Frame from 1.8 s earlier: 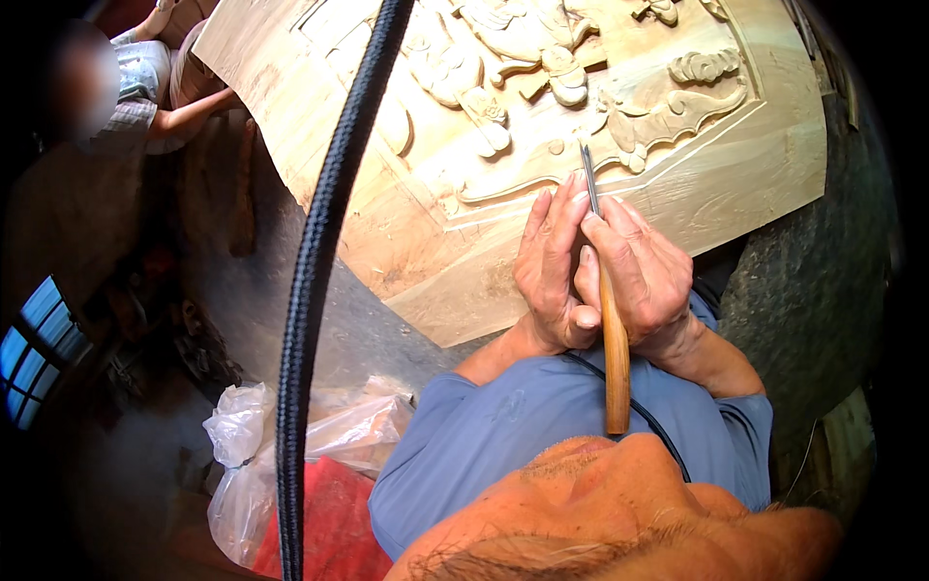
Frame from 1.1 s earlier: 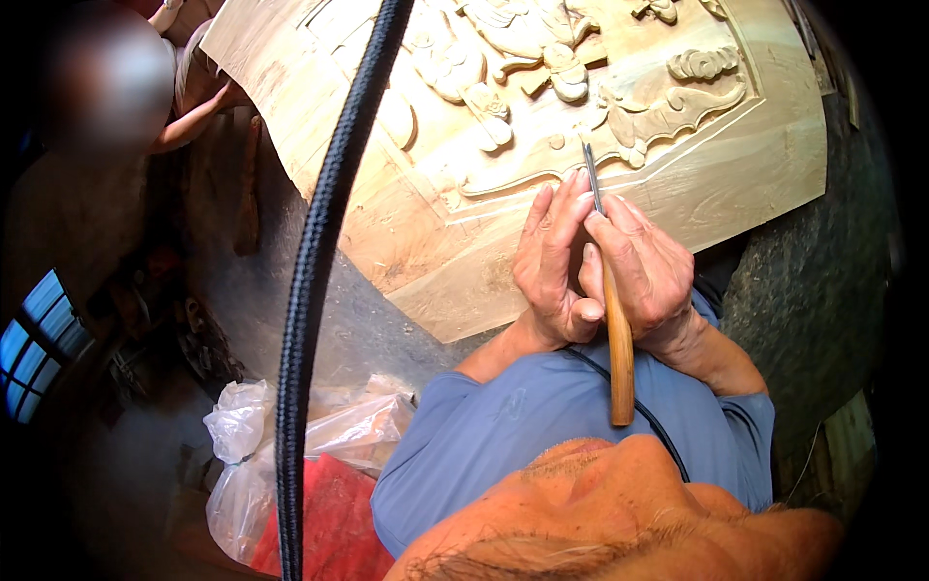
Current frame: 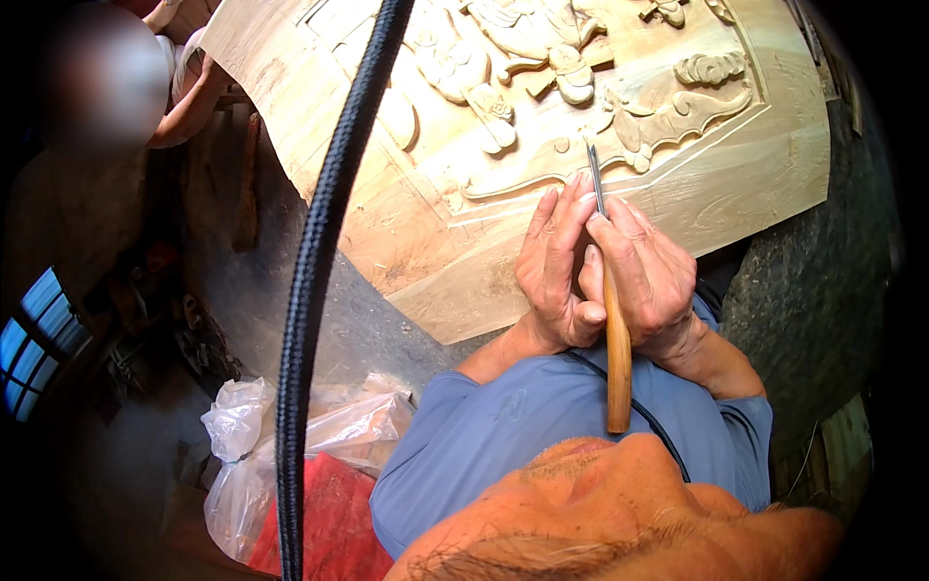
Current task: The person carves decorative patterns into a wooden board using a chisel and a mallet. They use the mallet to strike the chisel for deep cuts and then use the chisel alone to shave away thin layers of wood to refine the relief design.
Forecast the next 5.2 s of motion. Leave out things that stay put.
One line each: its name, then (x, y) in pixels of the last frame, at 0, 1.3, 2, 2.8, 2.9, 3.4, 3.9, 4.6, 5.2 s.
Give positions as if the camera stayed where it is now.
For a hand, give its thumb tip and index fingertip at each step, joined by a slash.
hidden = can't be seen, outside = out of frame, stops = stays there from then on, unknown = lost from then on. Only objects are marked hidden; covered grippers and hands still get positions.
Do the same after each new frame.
wooden-handled carving chisel: (610, 286) (671, 262) (707, 256) (703, 236) (707, 247) (668, 265) (631, 279) (610, 293) (602, 292)
left hand: (600, 327)/(582, 192) (608, 294)/(602, 207) (683, 285)/(633, 185) (684, 266)/(636, 187) (681, 272)/(633, 187) (665, 312)/(615, 187) (642, 339)/(597, 188) (582, 353)/(589, 192) (576, 305)/(583, 192)
right hand: (596, 246)/(601, 216) (654, 222)/(653, 195) (681, 227)/(672, 206) (676, 220)/(661, 186) (674, 228)/(662, 196) (634, 248)/(639, 208) (607, 242)/(618, 207) (584, 243)/(603, 212) (585, 249)/(600, 213)

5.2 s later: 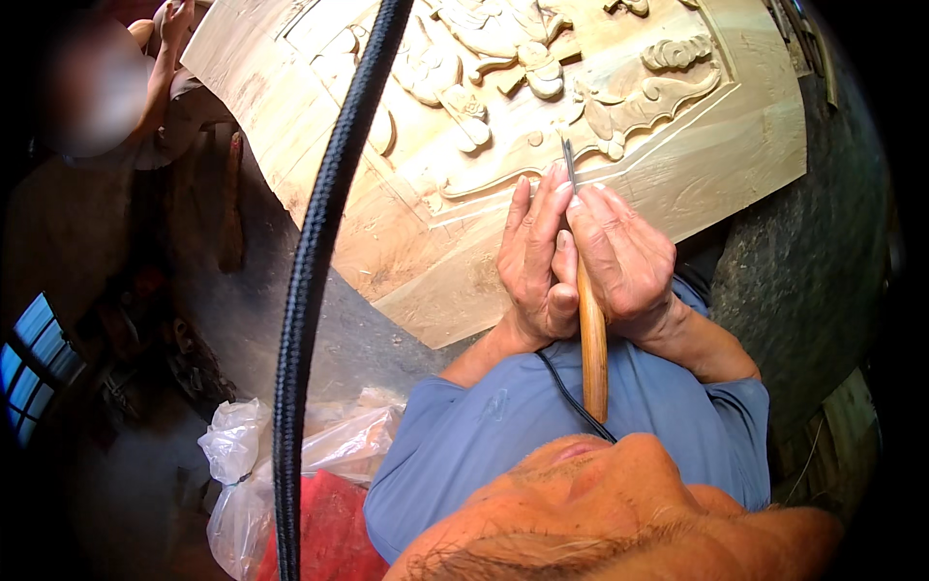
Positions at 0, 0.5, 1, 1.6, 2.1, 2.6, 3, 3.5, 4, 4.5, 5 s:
left hand: (561, 293)/(559, 183) (564, 242)/(558, 180) (567, 249)/(565, 187) (565, 248)/(567, 189) (568, 239)/(564, 181) (566, 256)/(568, 188) (569, 241)/(564, 182) (581, 257)/(571, 193) (578, 255)/(571, 193) (564, 249)/(566, 192) (570, 247)/(568, 186)

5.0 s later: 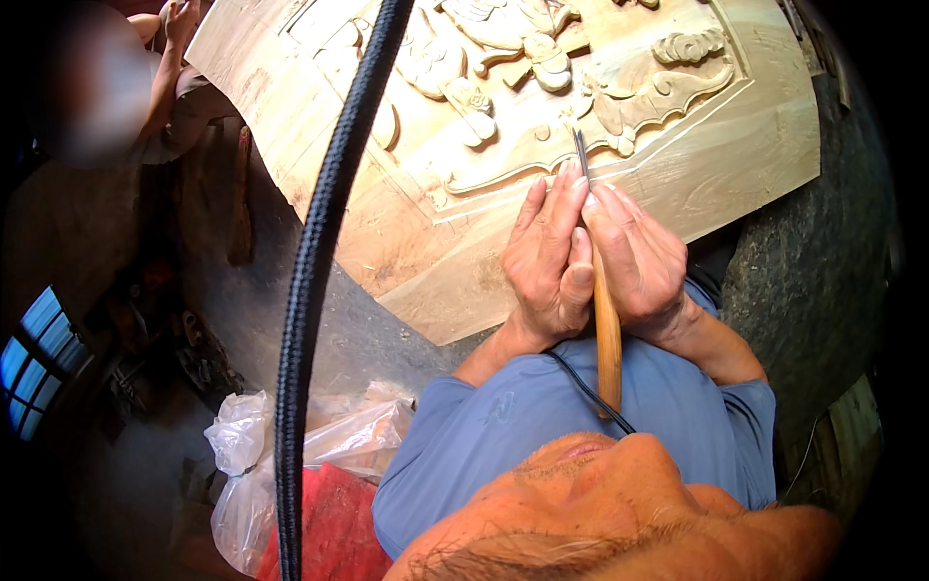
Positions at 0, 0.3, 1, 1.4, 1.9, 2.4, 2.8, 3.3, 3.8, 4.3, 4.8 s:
wooden-handled carving chisel: (601, 273) (602, 283) (601, 268) (602, 286) (598, 291) (593, 286) (601, 270) (601, 289) (597, 292) (608, 280) (606, 288)
left hand: (577, 241)/(575, 178) (580, 246)/(578, 187) (583, 240)/(575, 175) (593, 261)/(582, 191) (577, 298)/(577, 188) (569, 247)/(576, 189) (578, 238)/(578, 179) (587, 257)/(582, 194) (576, 248)/(578, 191) (602, 257)/(586, 187) (602, 265)/(586, 195)
right hand: (582, 233)/(591, 195) (583, 241)/(594, 204) (583, 229)/(591, 195) (585, 245)/(594, 213) (576, 241)/(591, 210) (575, 242)/(588, 208) (583, 230)/(592, 198) (581, 246)/(593, 215) stops

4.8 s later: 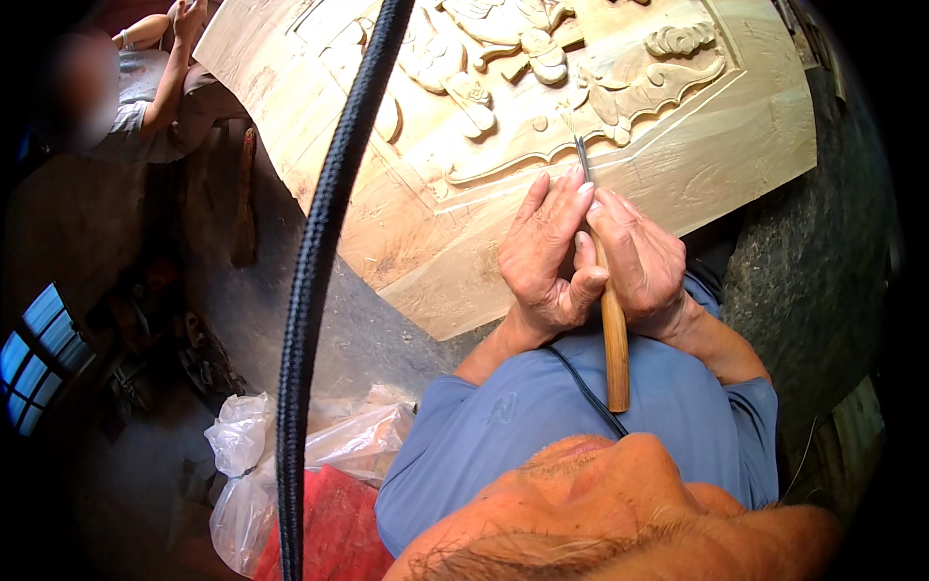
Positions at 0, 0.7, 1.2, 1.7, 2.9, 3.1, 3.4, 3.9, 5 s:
wooden-handled carving chisel: (605, 275) (605, 277) (602, 275) (602, 278) (608, 253) (659, 237) (648, 238) (691, 201) (690, 178)
left hand: (601, 251)/(584, 183) (595, 246)/(583, 184) (594, 247)/(582, 184) (592, 269)/(580, 182) (598, 229)/(574, 165) (622, 264)/(578, 174) (628, 265)/(583, 174) (672, 237)/(600, 161) (688, 231)/(610, 149)
right hand: (579, 238)/(594, 203) (579, 240)/(595, 203) (578, 241)/(591, 202) (577, 235)/(593, 201) (586, 213)/(591, 186) (619, 199)/(624, 171) (608, 213)/(613, 181) (650, 181)/(628, 153) (652, 163)/(627, 140)

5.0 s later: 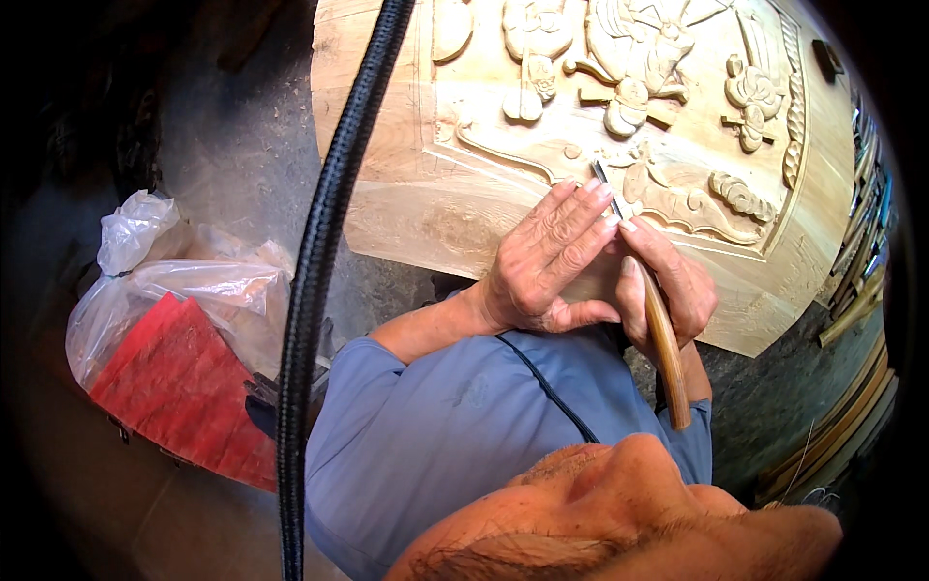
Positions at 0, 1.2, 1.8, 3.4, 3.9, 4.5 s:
left hand: (616, 320)/(612, 217) (614, 299)/(611, 219) (612, 295)/(610, 222) (609, 278)/(609, 223) stops
right hand: (633, 253)/(631, 224) (632, 247)/(630, 224) (629, 251)/(627, 226) (623, 262)/(620, 238) (621, 258)/(611, 234) (618, 246)/(608, 225)

